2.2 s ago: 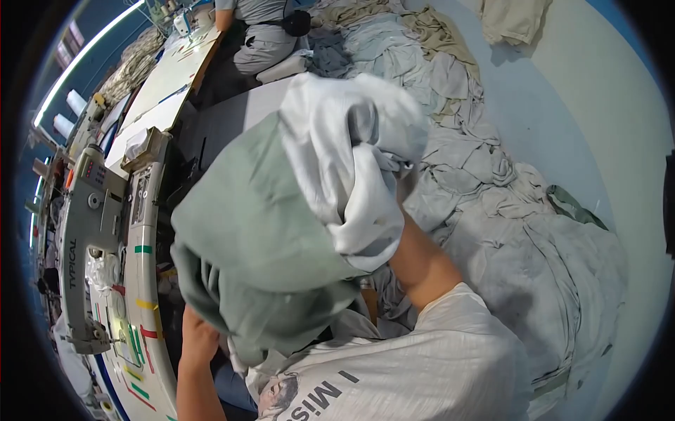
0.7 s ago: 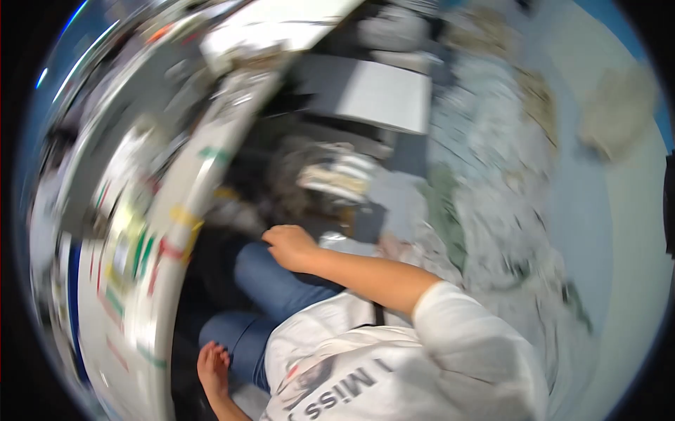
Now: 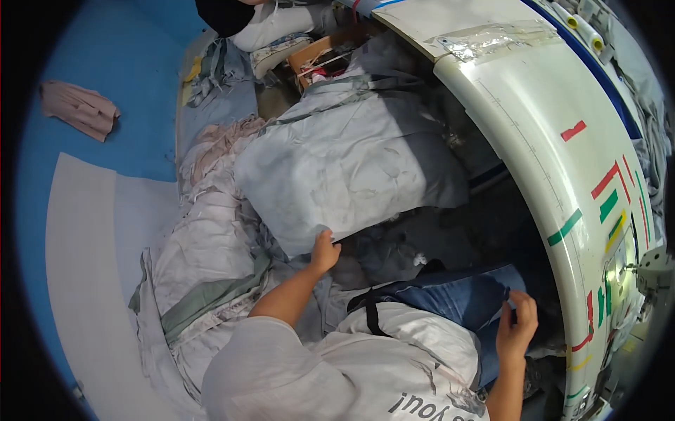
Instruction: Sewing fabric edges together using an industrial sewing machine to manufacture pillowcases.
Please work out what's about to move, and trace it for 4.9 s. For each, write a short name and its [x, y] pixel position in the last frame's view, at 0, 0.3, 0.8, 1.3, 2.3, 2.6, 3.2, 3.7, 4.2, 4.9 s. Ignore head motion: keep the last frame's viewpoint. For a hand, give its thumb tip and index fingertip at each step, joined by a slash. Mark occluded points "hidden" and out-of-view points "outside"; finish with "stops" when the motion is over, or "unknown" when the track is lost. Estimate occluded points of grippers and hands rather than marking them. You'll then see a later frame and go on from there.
left hand: [340, 247]/[333, 235] [387, 185]/[383, 165] [389, 117]/[387, 117] [394, 167]/[390, 155] [418, 164]/[418, 160] [415, 134]/[412, 124] [395, 122]/[394, 117] [382, 184]/[383, 180] [420, 172]/[423, 170] [420, 184]/[424, 178]
right hand: [511, 305]/[514, 295] [529, 297]/[531, 287] [570, 323]/[574, 316] [565, 300]/[569, 288] [555, 305]/[557, 297] [555, 304]/[556, 296] [552, 297]/[553, 290] [544, 307]/[547, 299] [536, 317]/[539, 310] [522, 323]/[525, 316]

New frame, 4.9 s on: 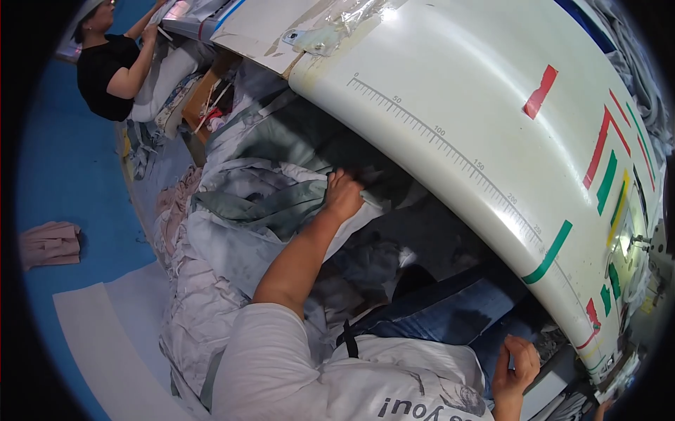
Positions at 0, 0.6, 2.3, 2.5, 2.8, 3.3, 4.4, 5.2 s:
green and white pillowcase: [290, 200] [289, 217] [578, 326] [527, 402] [484, 367] [510, 370] [493, 370] [524, 400]
left hand: [360, 197]/[362, 188] [205, 166]/[231, 154] unknown
right hand: [507, 349]/[508, 345] [490, 358]/[492, 356] unknown

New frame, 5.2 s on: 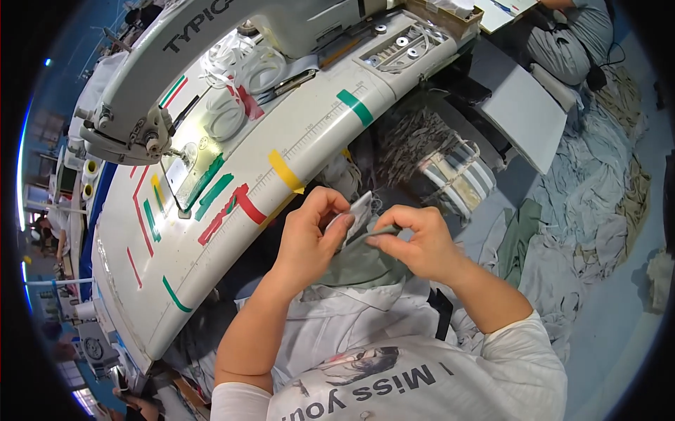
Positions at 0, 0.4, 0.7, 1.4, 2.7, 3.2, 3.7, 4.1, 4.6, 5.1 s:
green and white pillowcase: [353, 289] [352, 287] [352, 285] [343, 292] [264, 331] [270, 314] [269, 315] [255, 310] [239, 282] [234, 292]
left hand: [347, 219]/[344, 215] [347, 238]/[354, 222] [349, 237]/[349, 231] [343, 231]/[339, 230] [199, 355]/[193, 350] [218, 327]/[214, 325] [217, 321]/[213, 321] [195, 327]/[194, 329] [183, 304]/[178, 307] [186, 342]/[185, 342]
right hand: [378, 242]/[376, 237] [362, 233]/[364, 225] [370, 231]/[372, 230] [361, 224]/[365, 217] [457, 170]/[464, 179] [365, 189]/[375, 187] [358, 183]/[371, 184] [330, 200]/[342, 191] [307, 185]/[314, 181] [312, 185]/[318, 178]

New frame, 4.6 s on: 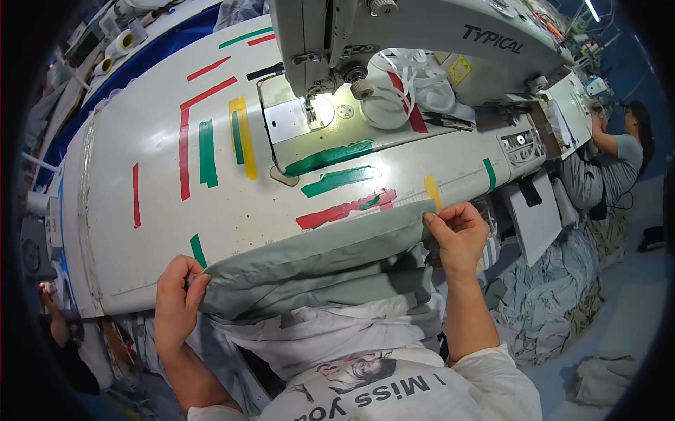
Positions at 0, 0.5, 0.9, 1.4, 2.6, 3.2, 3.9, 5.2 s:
green and white pillowcase: [327, 284] [322, 296] [293, 301] [290, 298] [384, 211] [325, 214] [322, 205] [331, 207]
left hand: [203, 278]/[196, 281] [205, 336]/[195, 332] [205, 291]/[200, 293] [209, 277]/[205, 279] [299, 145]/[296, 144] [312, 149]/[310, 139] [300, 138]/[305, 118] [288, 154]/[296, 132]
right hand: [429, 215]/[441, 216] [428, 216]/[441, 214] [448, 211]/[460, 212] [451, 209]/[462, 213] [555, 147]/[562, 142] [348, 143]/[346, 135] [336, 120]/[332, 96] [356, 111]/[352, 93]

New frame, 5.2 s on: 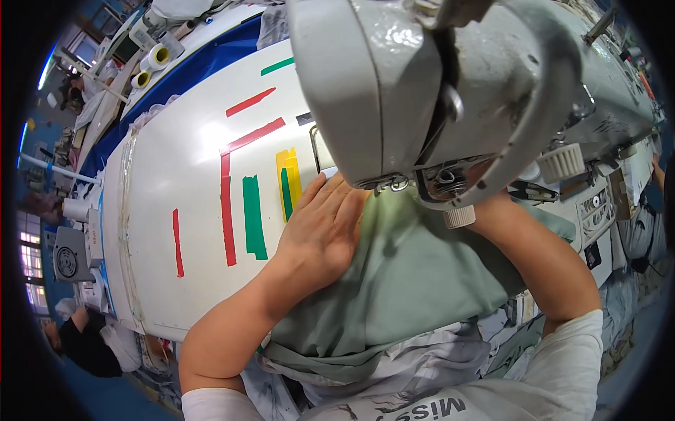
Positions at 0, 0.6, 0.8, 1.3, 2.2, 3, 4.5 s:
green and white pillowcase: [395, 295] [414, 294] [415, 293] [413, 291] [393, 285] outside hidden
left hand: [353, 223]/[364, 198] [369, 240]/[379, 202] [369, 246]/[379, 207] [368, 245]/[385, 208] [365, 194]/[347, 184] unknown
right hand: [436, 175]/[434, 154] [448, 172]/[449, 152] [444, 176]/[447, 153] [437, 202]/[444, 179] [448, 229]/[459, 201] [540, 400]/[539, 397] [469, 216]/[472, 214]

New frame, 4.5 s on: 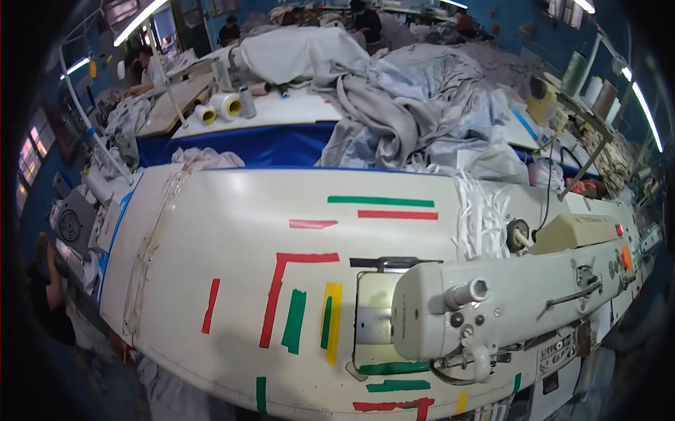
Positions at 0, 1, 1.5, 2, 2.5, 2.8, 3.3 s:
left hand: [286, 389]/[289, 389] [259, 415]/[260, 409] outside [265, 417]/[263, 407] [164, 399]/[161, 394] [131, 369]/[126, 364] [120, 360]/[112, 353]
right hand: [449, 339]/[452, 337] outside outside outside outside outside outside

